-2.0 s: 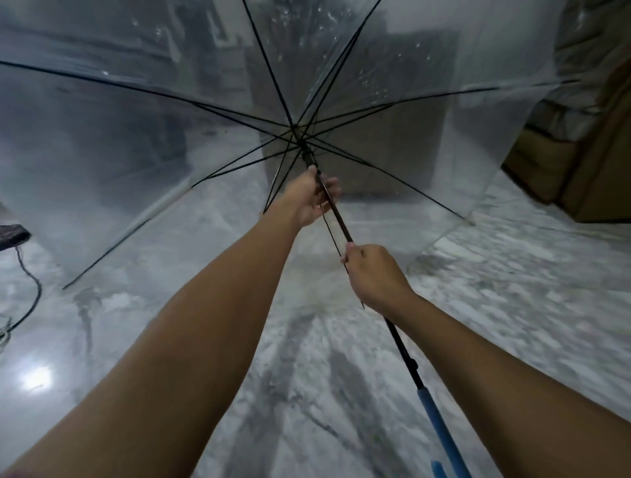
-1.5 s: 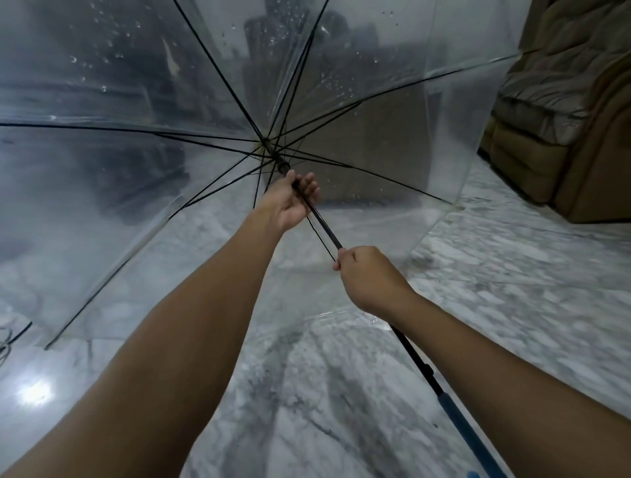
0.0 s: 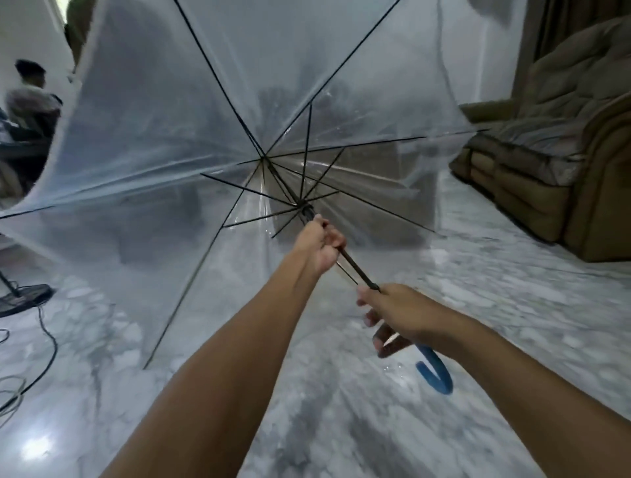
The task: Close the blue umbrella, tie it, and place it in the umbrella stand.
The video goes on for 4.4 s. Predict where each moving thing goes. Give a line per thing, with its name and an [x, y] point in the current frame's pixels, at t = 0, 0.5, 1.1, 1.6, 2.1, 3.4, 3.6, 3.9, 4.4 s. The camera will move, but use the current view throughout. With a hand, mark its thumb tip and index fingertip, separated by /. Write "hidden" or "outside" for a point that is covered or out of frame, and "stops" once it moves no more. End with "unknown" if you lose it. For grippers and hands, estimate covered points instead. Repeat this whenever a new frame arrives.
translucent blue umbrella: [301, 202] [347, 193] [369, 201] [380, 192] [377, 197] hidden hidden hidden hidden
left hand: [325, 222]/[324, 224] [377, 232]/[386, 246] [390, 236]/[400, 246] [400, 233]/[420, 246] [331, 239]/[356, 164] unknown
right hand: [357, 284]/[356, 307] [384, 260]/[375, 280] [389, 247]/[381, 268] [402, 244]/[391, 268] [412, 237]/[412, 259] unknown

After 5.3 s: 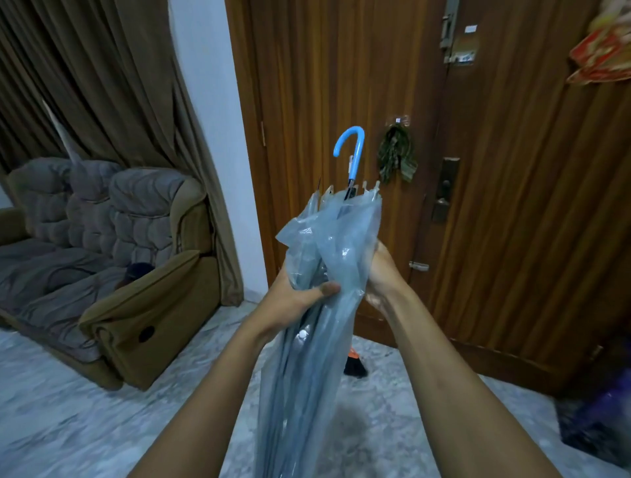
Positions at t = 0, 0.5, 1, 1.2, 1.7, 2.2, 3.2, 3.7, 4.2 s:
translucent blue umbrella: [315, 310] [299, 303] [292, 305] [291, 307] [282, 307] [299, 303] [306, 305] [305, 295] [301, 294]
left hand: [341, 286]/[321, 250] [316, 257]/[284, 235] [300, 259]/[295, 253] [297, 257]/[292, 251] [279, 245]/[279, 247] [292, 240]/[278, 253] [295, 268]/[288, 266] [331, 305]/[306, 260] [318, 296]/[293, 259]
right hand: [341, 237]/[336, 232] [333, 267]/[335, 272] [296, 290]/[297, 285] [285, 295]/[296, 282] [309, 269]/[303, 279] [315, 260]/[309, 271] [327, 262]/[325, 273] [325, 258]/[321, 267] [316, 249]/[316, 259]

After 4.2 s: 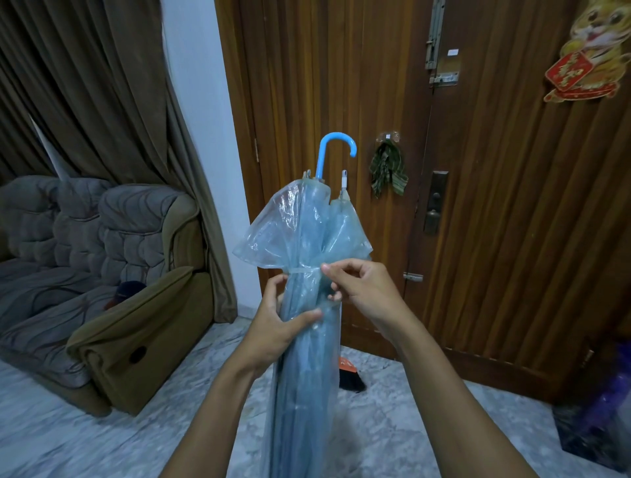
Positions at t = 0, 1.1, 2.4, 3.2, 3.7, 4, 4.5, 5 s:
translucent blue umbrella: [308, 310] [297, 304] [295, 294] [305, 289] [301, 287] [304, 288] [315, 293] [289, 289]
left hand: [325, 312]/[298, 275] [291, 291]/[276, 278] [295, 289]/[285, 268] [333, 298]/[300, 256] [305, 294]/[293, 262] [302, 296]/[295, 265] [306, 289]/[298, 268] [310, 302]/[295, 269]
right hand: [321, 265]/[322, 275] [312, 275]/[315, 284] [318, 261]/[312, 262] [317, 255]/[314, 259] [318, 253]/[313, 259] [320, 253]/[318, 259] [320, 261]/[322, 268] [308, 265]/[301, 271]

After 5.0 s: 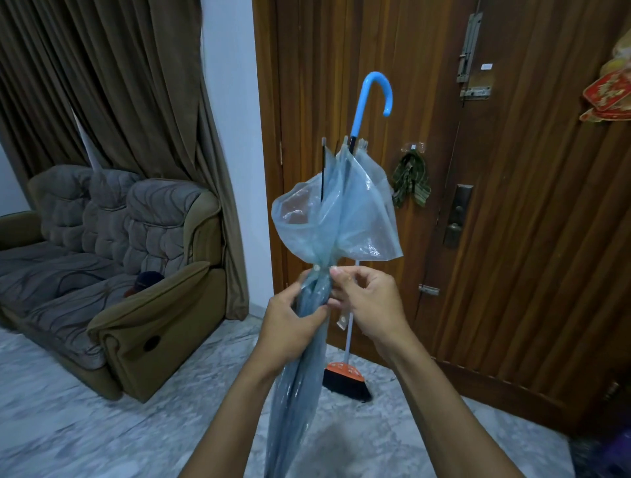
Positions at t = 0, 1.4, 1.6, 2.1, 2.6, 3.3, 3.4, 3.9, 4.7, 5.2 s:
translucent blue umbrella: [314, 291] [313, 276] [327, 278] [327, 286] [324, 268] [323, 279] [324, 279] [329, 283] [335, 281] [341, 284]
left hand: [333, 305]/[320, 271] [326, 302]/[322, 276] [331, 313]/[332, 282] [342, 306]/[331, 283] [331, 296]/[331, 259] [331, 291]/[337, 269] [332, 287]/[334, 265] [333, 287]/[327, 259] [335, 296]/[336, 267] [342, 289]/[332, 262]
right hand: [335, 269]/[328, 274] [331, 271]/[326, 271] [340, 271]/[335, 277] [339, 272]/[338, 273] [330, 259]/[336, 262] [339, 261]/[341, 259] [343, 260]/[339, 256] [348, 260]/[345, 260] [348, 265]/[336, 262] [357, 261]/[347, 261]

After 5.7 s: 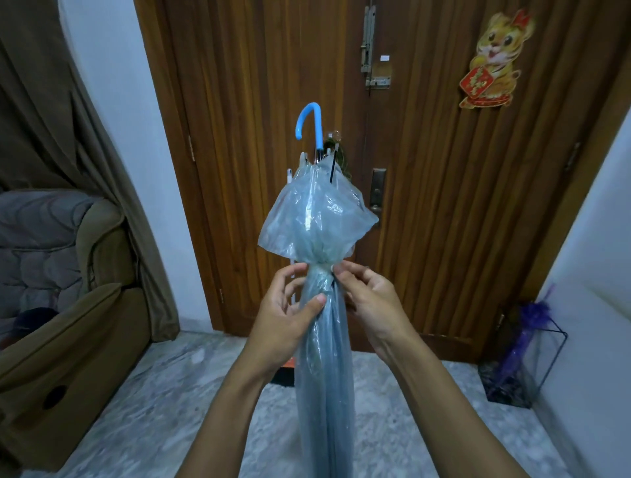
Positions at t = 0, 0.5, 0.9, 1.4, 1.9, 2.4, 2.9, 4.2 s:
translucent blue umbrella: [320, 291] [370, 292] [453, 283] [558, 261] [561, 241] [583, 229] [571, 241] [556, 321]
left hand: [325, 297]/[312, 265] [347, 264]/[356, 272] [430, 230]/[436, 242] [542, 266]/[534, 258] [556, 253]/[555, 245] [566, 221]/[557, 209] [591, 224]/[567, 209] [554, 315]/[552, 308]
right hand: [333, 268]/[333, 264] [372, 284]/[377, 267] [434, 285]/[453, 262] [553, 248]/[560, 239] [564, 228]/[586, 222] [581, 218]/[597, 213] [568, 254]/[565, 255] [553, 324]/[557, 323]

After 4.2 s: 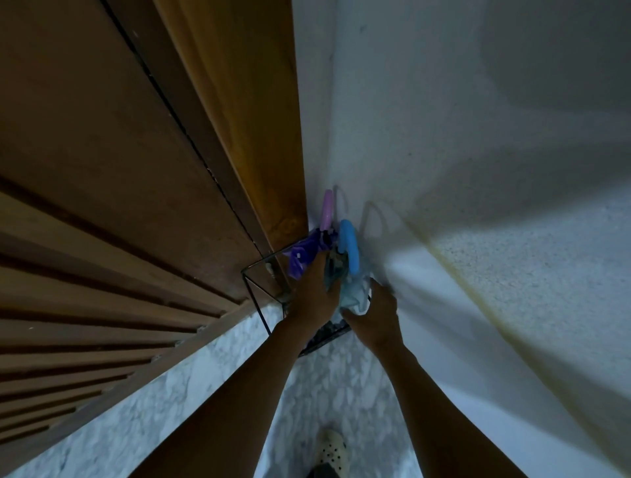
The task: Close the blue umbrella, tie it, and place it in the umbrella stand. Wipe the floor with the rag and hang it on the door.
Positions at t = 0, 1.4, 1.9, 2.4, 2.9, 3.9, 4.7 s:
translucent blue umbrella: [349, 281] [247, 403] stops
left hand: [343, 278]/[336, 253] outside unknown
right hand: [345, 307]/[352, 299] outside unknown

